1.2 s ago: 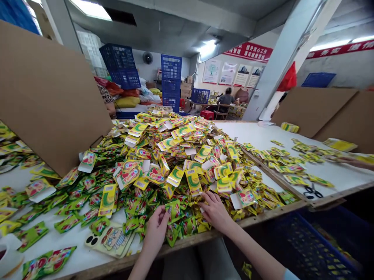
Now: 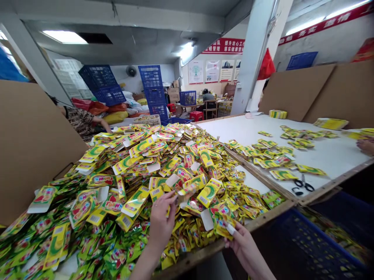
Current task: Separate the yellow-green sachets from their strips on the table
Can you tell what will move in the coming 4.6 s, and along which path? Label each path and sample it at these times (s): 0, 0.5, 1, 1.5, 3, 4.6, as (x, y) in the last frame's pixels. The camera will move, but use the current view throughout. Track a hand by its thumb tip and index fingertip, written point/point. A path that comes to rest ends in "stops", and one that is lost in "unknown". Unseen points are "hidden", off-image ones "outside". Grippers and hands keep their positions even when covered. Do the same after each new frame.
bunch of yellow and green sachets: (223, 223) (165, 272) (169, 258) outside hidden hidden
yellow sachet carton: (157, 194) (157, 194) (157, 194) (157, 194) (157, 194) (153, 275)
bunch of yellow and green sachets: hidden hidden hidden hidden (150, 228) (154, 237)
left hand: (173, 204)/(177, 198) (143, 260)/(160, 256) (162, 278)/(182, 276) outside/(179, 260) (146, 232)/(148, 228) outside/(166, 259)
right hand: (227, 225)/(224, 220) (161, 268)/(164, 258) (165, 256)/(176, 244) outside (174, 228)/(169, 229) (157, 239)/(156, 230)

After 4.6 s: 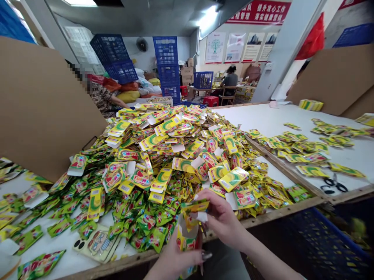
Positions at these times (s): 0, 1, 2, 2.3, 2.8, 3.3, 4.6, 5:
yellow sachet carton: (161, 180) (161, 180) (161, 180) (161, 180) (180, 204) (181, 228) (325, 134) hidden
bunch of yellow and green sachets: hidden hidden (182, 213) (191, 212) (193, 223) (199, 209) hidden hidden
left hand: (205, 253)/(198, 231) (160, 217)/(162, 213) (182, 214)/(184, 212) (177, 211)/(178, 199) (172, 210)/(177, 196) (194, 241)/(191, 227) (197, 224)/(200, 211) (189, 206)/(196, 199)

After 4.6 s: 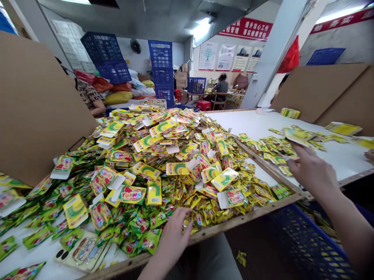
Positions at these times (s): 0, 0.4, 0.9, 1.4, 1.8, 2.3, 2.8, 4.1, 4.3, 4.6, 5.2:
yellow sachet carton: (154, 191) (154, 191) (154, 191) (154, 191) (154, 191) (156, 187) (179, 213) hidden hidden hidden hidden
bunch of yellow and green sachets: hidden hidden hidden (178, 231) (176, 224) (189, 219) (206, 198) hidden hidden hidden hidden
bunch of yellow and green sachets: hidden hidden hidden hidden hidden hidden hidden hidden hidden (188, 207) (176, 230)
left hand: (190, 224)/(193, 211) (182, 207)/(189, 200) (164, 217)/(167, 207) (160, 220)/(167, 214) (177, 231)/(172, 210) (163, 191)/(153, 180) (184, 215)/(184, 206) (145, 249)/(157, 226) (152, 242)/(159, 224) (154, 229)/(160, 222) (173, 225)/(173, 221)
right hand: (281, 161)/(279, 151) (202, 212)/(201, 200) (207, 196)/(204, 195) (187, 223)/(183, 225) (180, 230)/(176, 216) (189, 219)/(187, 217) (204, 200)/(201, 192) (208, 207)/(198, 191) (182, 222)/(172, 214) (194, 208)/(188, 208) (181, 224)/(180, 209)

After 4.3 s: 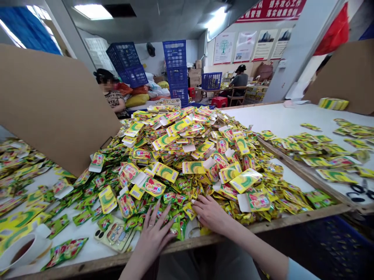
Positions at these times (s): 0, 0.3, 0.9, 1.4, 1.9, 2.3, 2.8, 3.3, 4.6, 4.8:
yellow sachet carton: (195, 167) (195, 167) (195, 167) (200, 167) (178, 203) (190, 224) (199, 252) (212, 256) hidden hidden
bunch of yellow and green sachets: hidden (205, 205) (193, 227) (212, 211) (192, 222) (222, 210) (205, 237) hidden hidden hidden
bunch of yellow and green sachets: hidden hidden hidden hidden hidden hidden hidden hidden (200, 205) (209, 204)
left hand: (171, 234)/(177, 218) (173, 223)/(178, 217) (190, 221)/(191, 218) (190, 176)/(195, 161) (182, 209)/(180, 195) (199, 230)/(198, 218) (219, 270)/(217, 243) outside/(222, 235) (192, 207)/(192, 203) (164, 189)/(155, 186)
right hand: (199, 220)/(189, 211) (212, 207)/(205, 207) (198, 221)/(197, 207) (216, 213)/(210, 204) (197, 228)/(184, 223) (218, 212)/(216, 203) (217, 243)/(208, 253) (225, 265)/(219, 275) (202, 210)/(199, 199) (207, 208)/(206, 204)

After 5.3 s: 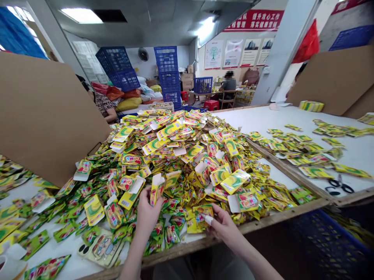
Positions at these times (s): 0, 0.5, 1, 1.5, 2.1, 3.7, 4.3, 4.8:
yellow sachet carton: (157, 189) (182, 234) (191, 250) (201, 266) (296, 140) hidden hidden hidden
bunch of yellow and green sachets: (203, 215) (191, 213) (195, 231) hidden hidden hidden hidden hidden
yellow sachet carton: (171, 180) (171, 180) (171, 180) (171, 180) (171, 180) (184, 199) (186, 198) (182, 216)
bunch of yellow and green sachets: hidden hidden hidden hidden hidden (214, 222) (208, 227) (195, 257)
left hand: (161, 196)/(151, 186) (198, 243)/(195, 228) (210, 270)/(204, 237) outside/(218, 244) (172, 213)/(175, 201) (180, 194)/(192, 190) (178, 199)/(187, 193) (186, 222)/(187, 207)
right hand: (204, 215)/(202, 207) (200, 218)/(186, 217) (212, 233)/(198, 241) (218, 271)/outside (211, 208)/(208, 203) (216, 217)/(211, 210) (208, 219)/(204, 216) (201, 259)/(189, 245)

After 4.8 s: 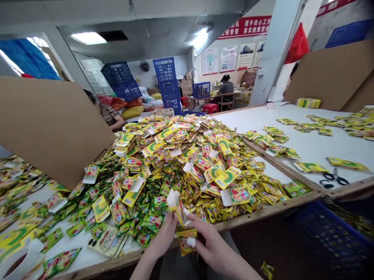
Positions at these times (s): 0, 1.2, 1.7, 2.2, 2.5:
yellow sachet carton: (177, 208) (186, 259) (159, 260) hidden hidden
bunch of yellow and green sachets: (187, 241) (193, 235) (160, 247) hidden hidden
left hand: (180, 213)/(183, 202) outside/(198, 260) (173, 272)/(179, 258) (175, 223)/(176, 199) (168, 205)/(173, 202)
right hand: (191, 243)/(182, 231) (204, 233)/(190, 230) (173, 240)/(161, 253) unknown

